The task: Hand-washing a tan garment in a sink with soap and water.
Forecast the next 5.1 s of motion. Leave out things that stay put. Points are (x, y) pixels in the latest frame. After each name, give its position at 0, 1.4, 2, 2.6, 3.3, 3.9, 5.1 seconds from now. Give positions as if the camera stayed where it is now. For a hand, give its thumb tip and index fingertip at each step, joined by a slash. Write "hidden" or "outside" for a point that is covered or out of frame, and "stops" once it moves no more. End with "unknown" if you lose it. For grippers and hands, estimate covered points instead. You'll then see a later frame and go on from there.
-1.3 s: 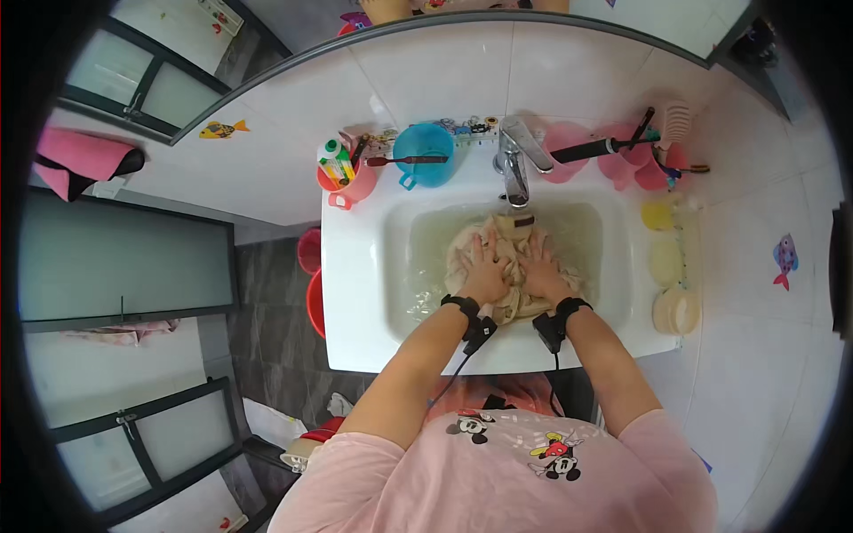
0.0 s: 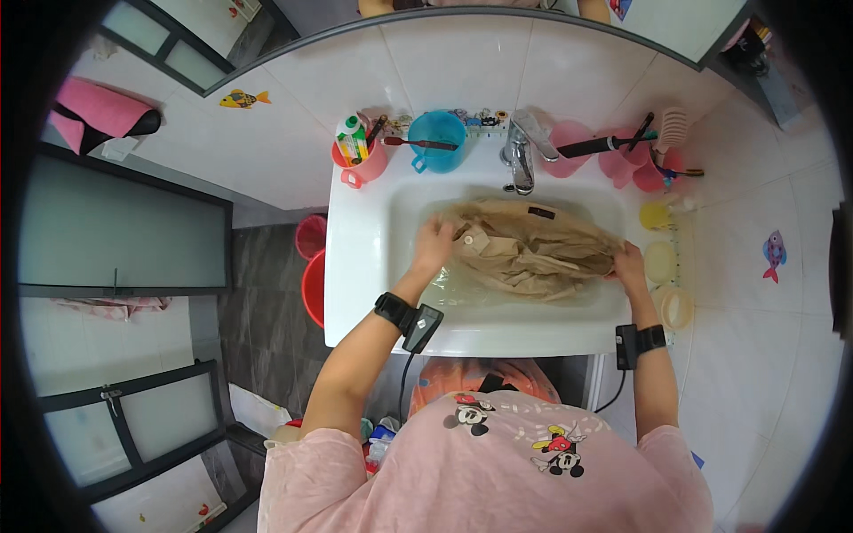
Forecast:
tan trousers: (530, 249) (483, 238) (452, 169) (491, 242) (517, 254) (514, 244) (486, 261)
left hand: (453, 225)/(452, 222) (466, 216)/(457, 197) outside (433, 216)/(440, 214) (484, 214)/(512, 211) (503, 232)/(525, 233) (470, 257)/(489, 265)
right hand: (615, 253)/(606, 247) (493, 286)/(516, 233) (519, 206)/(531, 178) (535, 209)/(536, 172) (568, 293)/(569, 253) (546, 223)/(531, 222) (498, 220)/(495, 209)

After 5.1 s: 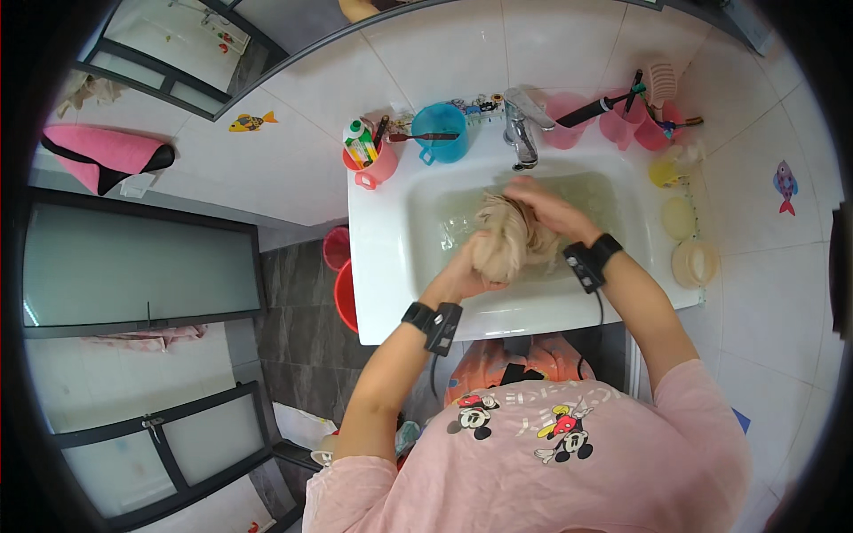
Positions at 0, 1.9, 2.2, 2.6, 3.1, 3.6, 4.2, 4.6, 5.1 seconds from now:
tan trousers: (507, 240) (535, 235) (545, 230) (550, 225) (519, 203) (518, 220) (523, 245) (329, 259) hidden
left hand: (490, 236)/(509, 243) (512, 230)/(525, 235) (521, 229)/(537, 235) (535, 212)/(525, 198) (562, 252)/(562, 245) (566, 284)/(569, 276) (515, 286)/(507, 256) (308, 297)/(285, 283) (384, 283)/(376, 267)
right hand: (512, 198)/(509, 190) (534, 211)/(542, 202) (545, 220)/(557, 202) (577, 201)/(561, 200) (530, 181)/(519, 192) (510, 215)/(512, 210) (526, 199)/(518, 205) (385, 197)/(380, 205) (518, 262)/(526, 256)

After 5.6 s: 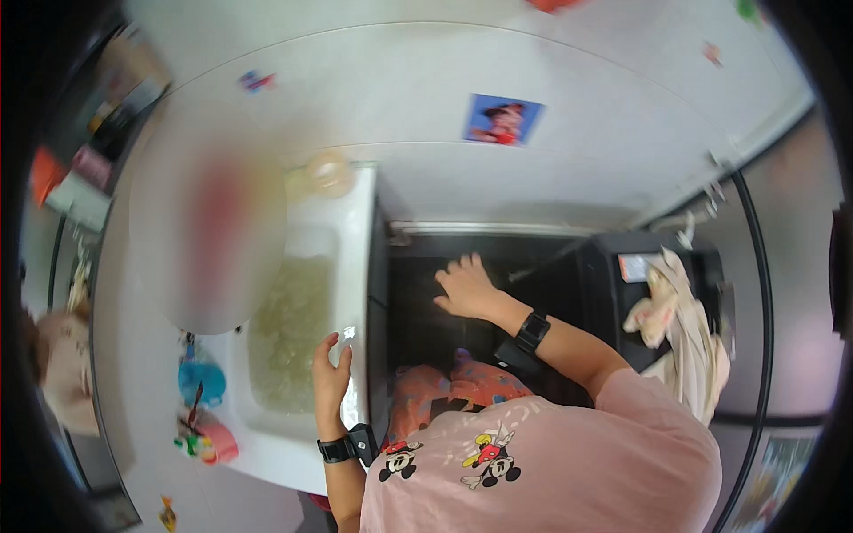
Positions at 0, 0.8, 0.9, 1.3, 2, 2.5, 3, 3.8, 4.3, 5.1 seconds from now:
beige shirt: (693, 353) (693, 353) (693, 353) (693, 353) (693, 353) (693, 353) (693, 353) (706, 465) (736, 457) (397, 326)
small cream cloth with pink print: (652, 309) (651, 304) (625, 315) (463, 362) (467, 366) (515, 301) (549, 362) (651, 319) (682, 303) (652, 323)
left hand: (348, 351)/(337, 336) (481, 240)/(471, 221) (481, 241)/(473, 221) (461, 231)/(455, 219) (468, 231)/(467, 219) (520, 313)/(523, 280) (528, 370)/(569, 353) (659, 324)/(655, 308) (670, 333)/(674, 291) (406, 300)/(401, 283)
right hand: (437, 301)/(437, 290) (672, 307)/(678, 286) (653, 310)/(656, 283) (483, 374)/(460, 346) (507, 374)/(490, 367) (567, 269)/(544, 217) (579, 258)/(583, 229) (746, 495)/(754, 489) (751, 471)/(767, 459) (477, 260)/(462, 231)

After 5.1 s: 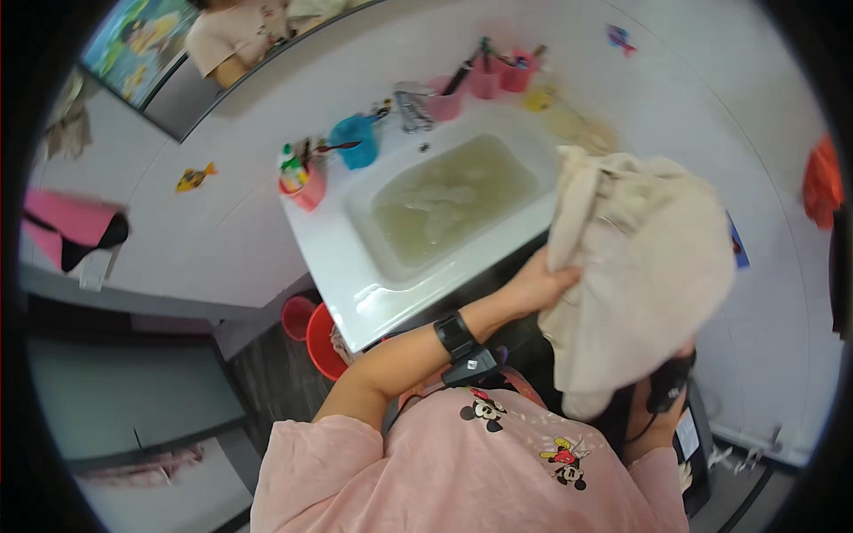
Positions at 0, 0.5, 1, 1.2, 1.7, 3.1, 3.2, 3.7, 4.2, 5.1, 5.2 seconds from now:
beige shirt: (633, 266) (453, 216) (455, 199) (460, 207) (455, 234) (474, 212) (480, 211) (476, 203) (479, 201) (477, 188) (481, 180)
left hand: (580, 268)/(584, 254) (467, 235)/(422, 201) (487, 259)/(467, 226) (485, 254)/(471, 237) (478, 231)/(469, 225) (480, 253)/(452, 226) (463, 242)/(445, 226) (493, 242)/(455, 212) (458, 233)/(449, 216) (446, 228)/(445, 227) (452, 208)/(454, 203)
right hand: (647, 303)/(657, 274) (535, 237)/(535, 187) (507, 235)/(481, 203) (508, 235)/(487, 209) (478, 213)/(457, 194) (509, 215)/(493, 204) (508, 203)/(492, 194) (510, 228)/(487, 200) (518, 211)/(505, 188) (487, 224)/(480, 208) (476, 226)/(472, 214)

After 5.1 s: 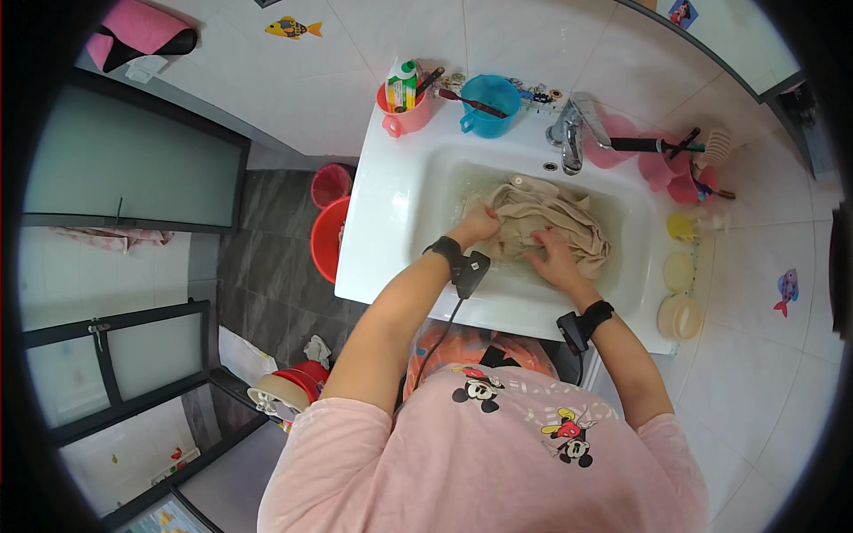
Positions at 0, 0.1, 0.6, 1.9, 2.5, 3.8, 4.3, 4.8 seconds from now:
beige shirt: (546, 224) (553, 225) (557, 231) (544, 216) (561, 214) (549, 239) stops
left hand: (496, 225)/(497, 221) (512, 219)/(518, 213) (512, 203)/(511, 193) (524, 139)/(523, 143) (601, 152)/(576, 151) (478, 216)/(474, 223) (506, 207)/(509, 208) (529, 211)/(534, 215)
right hand: (530, 255)/(536, 237) (518, 252)/(525, 237) (609, 231)/(598, 226) (602, 211)/(599, 198) (609, 225)/(613, 216) (681, 310)/(692, 311) (664, 320)/(671, 312) (627, 263)/(625, 257)

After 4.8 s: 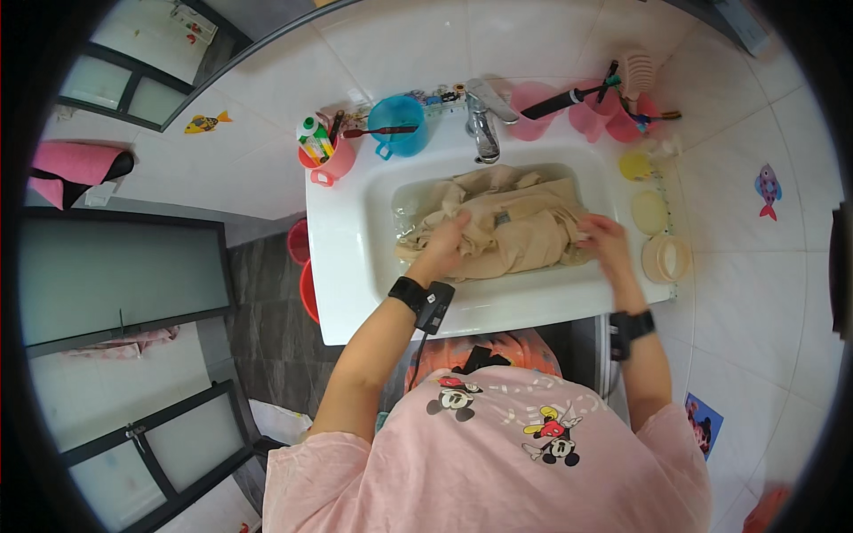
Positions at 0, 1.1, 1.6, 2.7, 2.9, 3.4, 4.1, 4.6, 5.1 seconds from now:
beige shirt: (504, 229) (483, 224) (498, 221) (493, 217) (489, 219) (478, 220) (487, 219) (473, 221) (483, 220)
left hand: (468, 212)/(478, 212) (446, 197)/(466, 197) (463, 198)/(484, 200) (446, 199)/(470, 194) (465, 205)/(490, 200) (451, 204)/(481, 201) (458, 199)/(479, 193) (448, 201)/(477, 194) (456, 207)/(474, 199)
right hand: (585, 225)/(582, 219) (520, 196)/(503, 193) (463, 207)/(465, 191) (445, 221)/(456, 198) (474, 184)/(474, 184) (503, 170)/(484, 171) (458, 195)/(465, 180) (494, 176)/(481, 173) (466, 194)/(470, 181)

